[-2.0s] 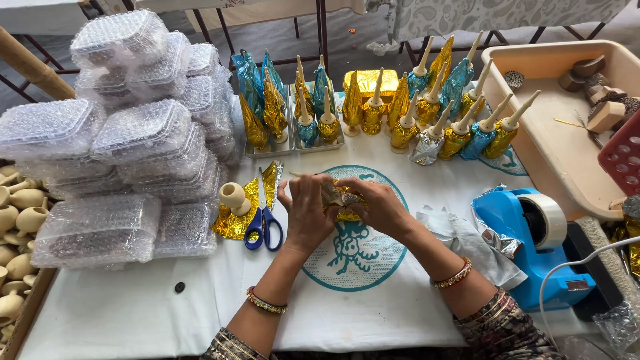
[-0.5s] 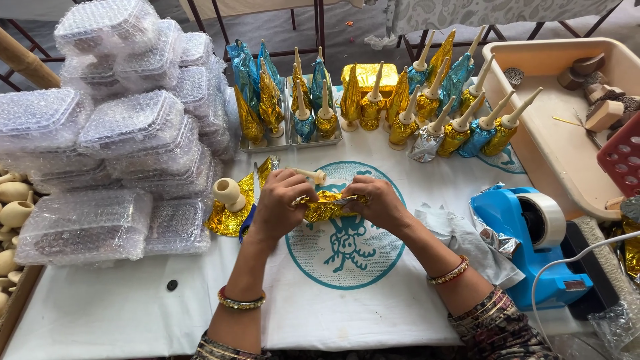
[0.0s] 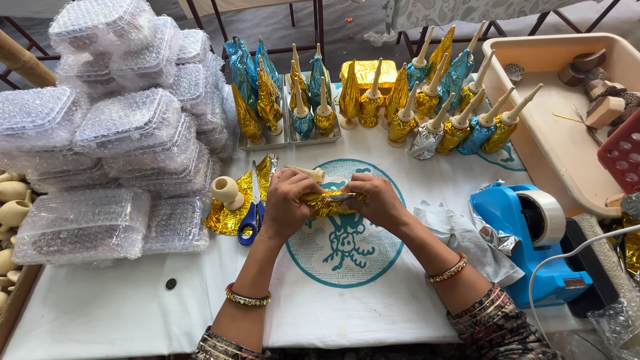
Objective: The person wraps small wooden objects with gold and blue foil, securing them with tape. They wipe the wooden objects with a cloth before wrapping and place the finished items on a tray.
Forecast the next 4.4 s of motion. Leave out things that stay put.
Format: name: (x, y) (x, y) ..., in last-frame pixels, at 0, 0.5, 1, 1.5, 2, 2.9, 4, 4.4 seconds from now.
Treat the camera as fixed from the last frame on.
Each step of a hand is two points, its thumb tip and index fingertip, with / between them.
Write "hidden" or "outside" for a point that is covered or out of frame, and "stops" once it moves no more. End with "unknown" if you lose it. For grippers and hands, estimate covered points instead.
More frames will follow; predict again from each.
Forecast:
left hand: (312, 194)/(321, 194) (312, 198)/(322, 195) (320, 212)/(327, 214) (313, 195)/(318, 188) (313, 196)/(320, 191) (314, 188)/(311, 189) (328, 204)/(323, 199) (329, 201)/(321, 197)
right hand: (343, 205)/(342, 196) (343, 203)/(342, 197) (342, 205)/(342, 200) (340, 204)/(341, 178) (341, 206)/(329, 194) (341, 204)/(326, 194) (335, 203)/(334, 191) (333, 207)/(337, 202)

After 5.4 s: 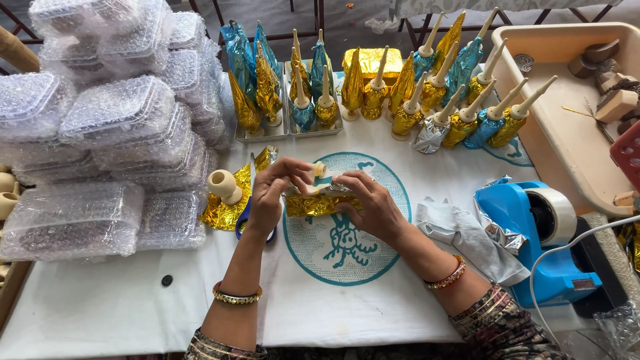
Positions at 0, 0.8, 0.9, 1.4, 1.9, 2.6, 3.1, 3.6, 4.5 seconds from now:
wooden pot in gold foil: (322, 202) (342, 195) (343, 195) (343, 193) (343, 196) (344, 199) (345, 195) (342, 195) (335, 188)
left hand: (290, 181)/(307, 171) (324, 197)/(333, 189) (327, 200)/(332, 190) (334, 203)/(338, 186) (338, 200)/(335, 192) (334, 195)/(336, 195) (330, 194)/(342, 187) (331, 198)/(340, 192) (334, 191)/(337, 184)
right hand: (336, 207)/(334, 180) (346, 202)/(341, 179) (344, 203)/(340, 182) (342, 205)/(337, 180) (342, 200)/(340, 190) (346, 200)/(345, 198) (348, 194)/(350, 190) (350, 201)/(346, 194) (344, 196)/(344, 191)

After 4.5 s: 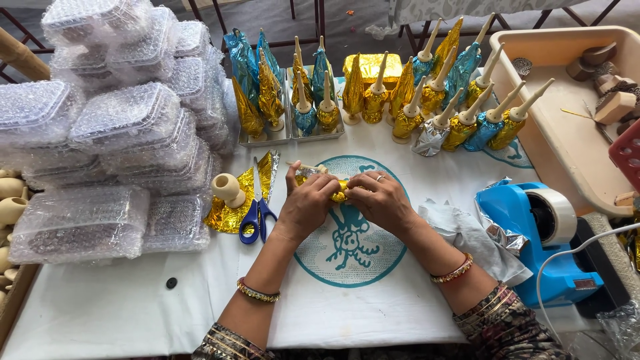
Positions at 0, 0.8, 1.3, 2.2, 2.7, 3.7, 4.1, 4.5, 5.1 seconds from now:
wooden pot in gold foil: (338, 191) (340, 196) (327, 198) (327, 186) (328, 192) (332, 176) (334, 175) (334, 177) (340, 183)
left hand: (337, 194)/(340, 186) (335, 197)/(337, 188) (313, 178)/(308, 174) (295, 169)/(277, 148) (293, 187)/(302, 186) (342, 206)/(339, 182) (344, 206)/(342, 179) (346, 205)/(337, 179) (352, 206)/(338, 187)
right hand: (347, 199)/(347, 194) (340, 213)/(340, 183) (340, 210)/(342, 191) (345, 205)/(350, 184) (343, 209)/(346, 188) (346, 201)/(348, 178) (347, 198)/(348, 180) (348, 196)/(344, 181) (343, 207)/(351, 185)

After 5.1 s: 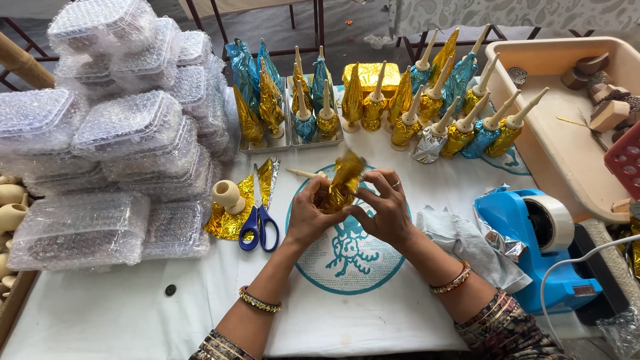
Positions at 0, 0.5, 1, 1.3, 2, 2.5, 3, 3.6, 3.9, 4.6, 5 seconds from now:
wooden pot in gold foil: (339, 187) (337, 186) (337, 186) (338, 187) (337, 191) (342, 192) (339, 205) (347, 200) (346, 196) (338, 202) (338, 203)
left hand: (352, 210)/(337, 191) (349, 212)/(333, 192) (349, 211)/(334, 191) (350, 215)/(333, 192) (352, 213)/(337, 189) (356, 219)/(339, 193) stops
right hand: (342, 211)/(351, 189) (335, 216)/(344, 194) (333, 227)/(343, 193) (333, 226)/(343, 197) (329, 229)/(342, 195) (333, 220)/(328, 193) (357, 204)/(354, 201) (374, 179)/(373, 171) (373, 185)/(365, 163) (360, 211)/(351, 192) (353, 197)/(357, 192)

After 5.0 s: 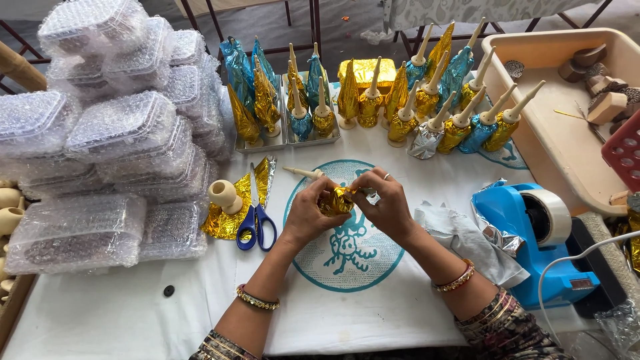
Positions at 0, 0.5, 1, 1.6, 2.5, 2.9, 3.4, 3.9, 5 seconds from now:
left hand: (352, 218)/(338, 194) (348, 212)/(334, 191) (346, 209)/(330, 189) (348, 211)/(333, 189) (348, 212)/(332, 191) (350, 207)/(333, 183) (341, 210)/(336, 182) (344, 210)/(335, 184) (342, 207)/(339, 180)
right hand: (351, 195)/(354, 190) (349, 205)/(335, 193) (359, 202)/(340, 193) (367, 199)/(352, 188) (368, 197)/(354, 175) (338, 211)/(340, 169) (345, 209)/(341, 172) (344, 212)/(342, 174) (350, 203)/(349, 179)

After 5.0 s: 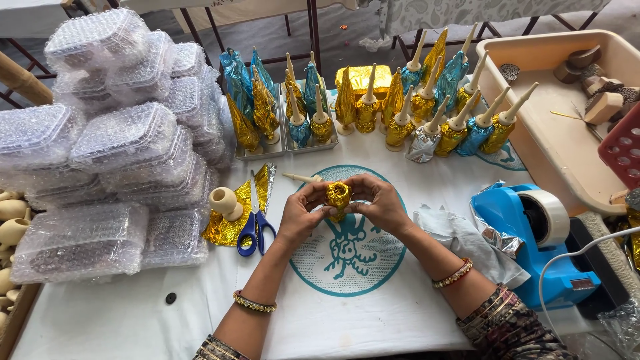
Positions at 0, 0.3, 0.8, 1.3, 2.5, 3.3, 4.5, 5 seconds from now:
wooden pot in gold foil: (338, 198) (336, 197) (334, 203) (338, 207) (334, 213) (330, 216) (322, 198) (329, 203)
pointed wooden lid: (305, 179) (305, 179) (305, 179) (305, 179) (338, 189) (332, 191) (307, 165) (322, 166)
left hand: (337, 212)/(334, 186) (337, 212)/(333, 184) (339, 218)/(333, 189) (343, 224)/(338, 196) (339, 229)/(333, 198) (337, 226)/(331, 197) (328, 208)/(320, 185) (332, 219)/(328, 192)
right hand: (345, 208)/(344, 184) (343, 209)/(341, 181) (341, 216)/(335, 188) (345, 185)/(342, 168) (331, 195)/(332, 189) (327, 199)/(332, 195) (337, 205)/(335, 190) (342, 209)/(335, 185)

